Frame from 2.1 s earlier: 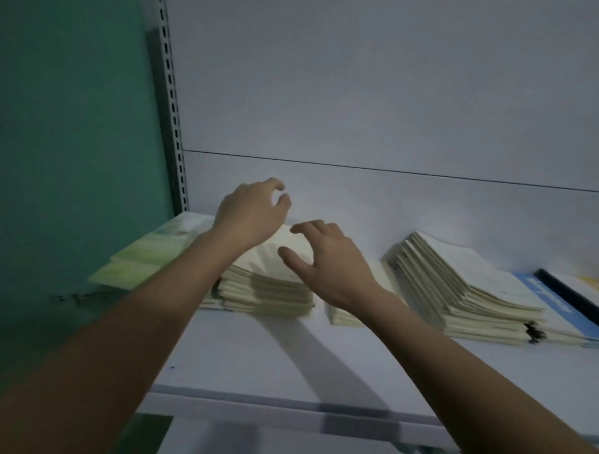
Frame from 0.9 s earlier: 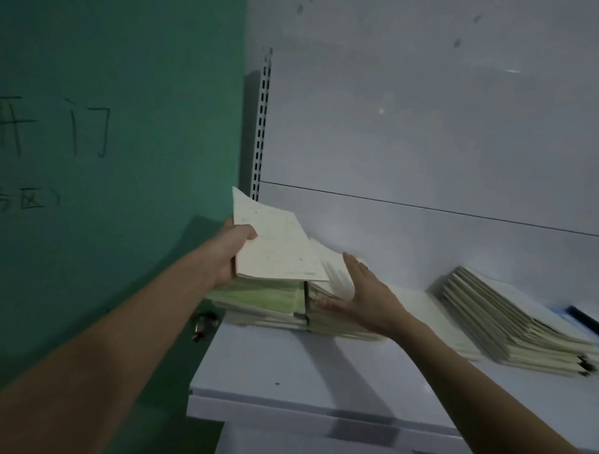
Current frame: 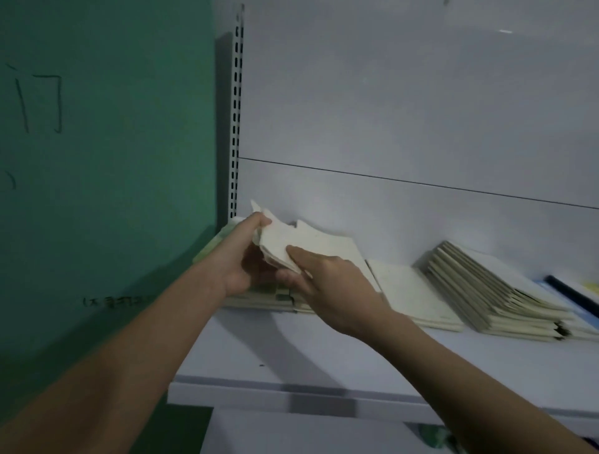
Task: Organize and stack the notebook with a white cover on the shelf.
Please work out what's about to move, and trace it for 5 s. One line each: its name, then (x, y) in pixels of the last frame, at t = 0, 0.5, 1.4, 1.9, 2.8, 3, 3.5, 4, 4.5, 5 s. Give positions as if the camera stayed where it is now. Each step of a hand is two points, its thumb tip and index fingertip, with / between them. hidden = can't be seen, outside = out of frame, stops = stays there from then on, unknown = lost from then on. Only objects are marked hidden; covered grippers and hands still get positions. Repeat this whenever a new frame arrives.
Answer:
white cover notebook: (267, 229) (186, 217) (316, 213) hidden hidden hidden hidden hidden hidden hidden
white cover notebook: (285, 245) (247, 235) (315, 213) hidden hidden hidden hidden hidden hidden hidden
white cover notebook: (335, 248) (328, 259) (370, 245) (429, 288) (420, 289) stops
white cover notebook: hidden hidden hidden (335, 254) (335, 254) (335, 254) (342, 271) (301, 245) (249, 247) (270, 261)
left hand: (281, 225)/(293, 235) (214, 235)/(215, 223) (348, 239)/(330, 225) (418, 283)/(401, 276) (330, 243)/(320, 231) (291, 251)/(282, 238) (298, 249)/(300, 254) (301, 239)/(312, 246) (231, 245)/(239, 232) (252, 250)/(259, 250)
right hand: (275, 270)/(284, 258) (318, 302)/(324, 273) (404, 261)/(395, 263) (456, 291)/(445, 277) (351, 266)/(347, 251) (316, 281)/(323, 250) (331, 301)/(330, 271) (313, 274)/(297, 247) (301, 276)/(299, 260) (359, 235)/(334, 240)

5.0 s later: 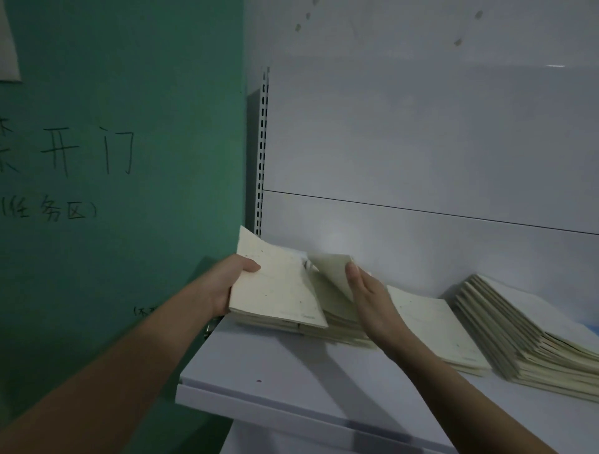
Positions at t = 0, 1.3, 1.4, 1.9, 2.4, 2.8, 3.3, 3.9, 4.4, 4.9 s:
white cover notebook: (276, 283) (256, 237) (267, 241) (298, 247) (390, 269) (394, 287) (394, 296) (394, 296) hidden hidden
white cover notebook: (337, 276) (288, 274) (280, 288) (309, 249) (415, 275) hidden hidden hidden hidden hidden
white cover notebook: hidden (327, 260) (302, 269) (352, 280) (442, 304) (436, 318) stops
white cover notebook: hidden hidden hidden hidden (337, 292) (337, 292) (337, 292) (337, 292) (337, 292) (354, 283)
left hand: (256, 271)/(263, 272) (276, 252)/(284, 256) (290, 246)/(300, 259) (332, 273)/(330, 270) (412, 302)/(395, 283) (419, 310)/(399, 303) (444, 353)/(413, 312) (408, 315)/(399, 290) (308, 276)/(297, 264) (328, 262)/(329, 276)
right hand: (349, 262)/(331, 266) (341, 260)/(326, 259) (308, 286)/(301, 268) (388, 302)/(389, 295) (469, 327)/(471, 301) (456, 337)/(466, 313) (459, 332)/(466, 314) (437, 320)/(432, 302) (309, 324)/(328, 290) (346, 288)/(341, 275)

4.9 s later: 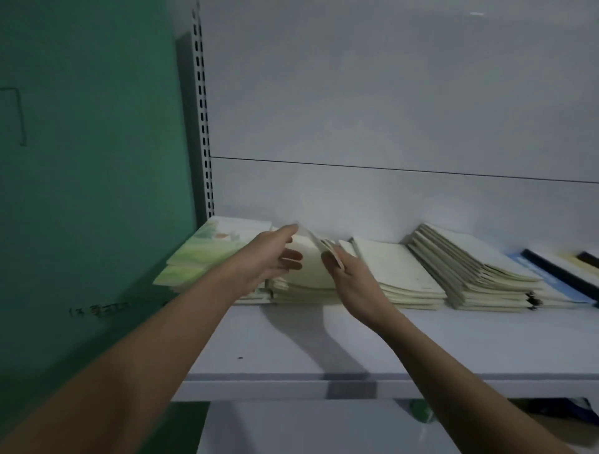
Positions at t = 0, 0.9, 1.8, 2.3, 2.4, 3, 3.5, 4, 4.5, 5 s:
white cover notebook: (323, 245) (249, 233) (260, 248) (185, 209) (179, 205) (226, 206) (319, 208) (353, 239) hidden hidden
white cover notebook: (307, 269) (305, 275) (286, 227) (243, 234) (234, 235) (281, 231) (346, 209) hidden hidden hidden
white cover notebook: hidden hidden (296, 285) (296, 285) (306, 266) (339, 220) (386, 233) (404, 262) (401, 260) (394, 258)
left hand: (298, 227)/(299, 242) (228, 241)/(237, 227) (247, 223)/(254, 227) (221, 232)/(223, 226) (215, 232)/(215, 224) (261, 228)/(266, 224) (364, 232)/(357, 230) (376, 258)/(365, 258) (382, 254)/(367, 254) (376, 246)/(354, 234)
right hand: (321, 251)/(312, 238) (281, 311)/(293, 274) (297, 218)/(297, 231) (300, 258)/(304, 243) (292, 305)/(304, 270) (359, 225)/(349, 233) (399, 244)/(390, 232) (420, 271)/(410, 256) (411, 269)/(412, 263) (408, 269)/(413, 251)

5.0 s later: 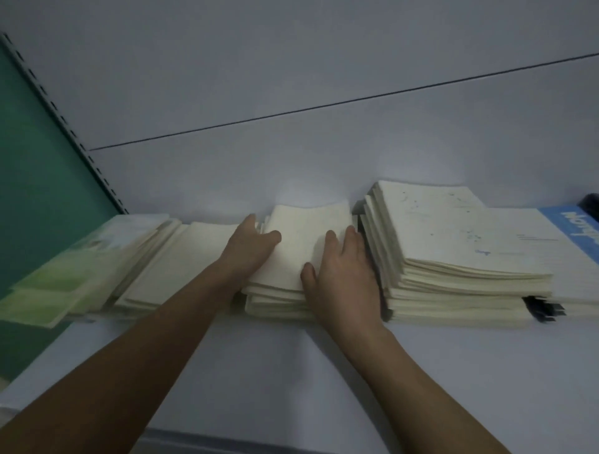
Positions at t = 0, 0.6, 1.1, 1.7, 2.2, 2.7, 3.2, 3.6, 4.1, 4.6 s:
white cover notebook: (183, 262) (183, 262) (185, 284) (110, 222) (86, 232) (97, 249) (102, 253) (34, 225) (33, 224) (27, 215)
white cover notebook: hidden hidden hidden hidden hidden hidden (108, 314) (108, 314) (113, 286) (94, 248)
left hand: (277, 233)/(261, 216) (105, 242)/(120, 223) (92, 243)/(111, 226) (55, 211)/(75, 226) (24, 253)/(41, 222) (39, 270)/(53, 234) (37, 233)/(66, 232) (30, 255)/(41, 252) (38, 248)/(53, 233) (29, 246)/(48, 228)
right hand: (312, 264)/(332, 233) (115, 304)/(161, 254) (143, 340)/(136, 292) (58, 270)/(40, 227) (94, 333)/(152, 254) (141, 323)/(147, 291) (48, 229)/(66, 223) (0, 256)/(48, 253) (127, 309)/(163, 298) (142, 215)/(152, 241)

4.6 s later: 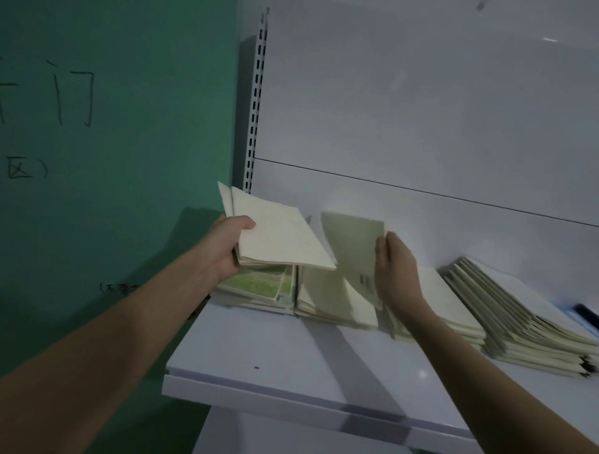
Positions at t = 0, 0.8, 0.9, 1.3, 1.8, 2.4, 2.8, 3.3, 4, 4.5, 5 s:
white cover notebook: (226, 198) (290, 211) (306, 214) (373, 243) hidden hidden hidden hidden hidden hidden hidden
white cover notebook: (279, 232) (326, 211) (353, 217) (475, 253) hidden hidden hidden hidden hidden hidden hidden
white cover notebook: (354, 251) (348, 241) (365, 243) (431, 270) (445, 291) (449, 289) (443, 289) stops
white cover notebook: (329, 295) (329, 295) (329, 295) (329, 295) (329, 295) (329, 295) (329, 295) (329, 295) (341, 278) (303, 213) (274, 229)
white cover notebook: hidden hidden hidden hidden hidden hidden hidden hidden (334, 301) (334, 301) (331, 287)
left hand: (259, 229)/(257, 217) (330, 242)/(323, 230) (347, 243)/(345, 239) (408, 268)/(395, 260) (412, 273)/(407, 267) (442, 293)/(417, 272) (433, 289)/(416, 267) (322, 250)/(312, 242) (306, 250)/(297, 246) (306, 189)/(320, 209) (258, 236)/(264, 226)
right hand: (383, 237)/(377, 257) (382, 248)/(383, 229) (404, 258)/(407, 242) (465, 285)/(456, 266) (467, 307)/(454, 294) (458, 304)/(456, 283) (469, 298)/(466, 285) (330, 312)/(336, 274) (346, 288)/(338, 286) (318, 238)/(306, 198) (313, 314)/(322, 293)

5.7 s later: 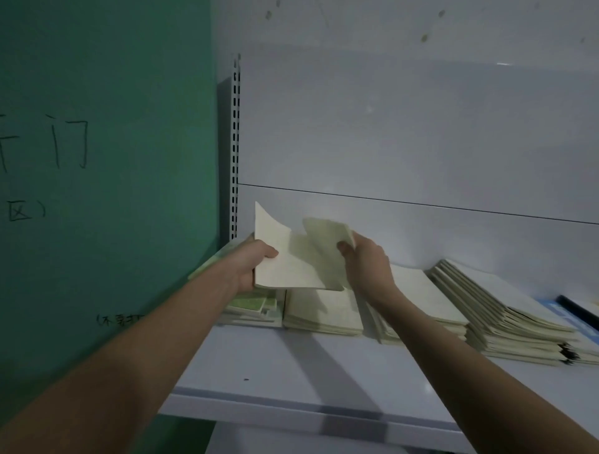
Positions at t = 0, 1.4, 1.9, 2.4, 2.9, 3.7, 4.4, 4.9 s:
white cover notebook: (288, 257) (230, 215) (288, 219) (327, 200) (373, 255) hidden hidden hidden
white cover notebook: (329, 245) (275, 244) (301, 222) (349, 199) (398, 258) hidden hidden hidden
white cover notebook: (323, 309) (338, 253) (334, 242) (390, 224) (426, 279) (419, 282) stops
white cover notebook: hidden (323, 301) (323, 301) (323, 301) (323, 301) (323, 301) (323, 298) (335, 298)
left hand: (275, 255)/(275, 239) (259, 240)/(257, 229) (327, 246)/(318, 235) (360, 223)/(367, 220) (399, 277)/(386, 269) (385, 269)/(382, 261) (273, 332)/(295, 331) (282, 334)/(303, 334)
right hand: (343, 240)/(337, 237) (357, 243)/(349, 256) (338, 271)/(327, 248) (418, 231)/(420, 237) (448, 279)/(450, 271) (431, 280)/(433, 270) (306, 328)/(315, 312) (339, 303)/(333, 292)

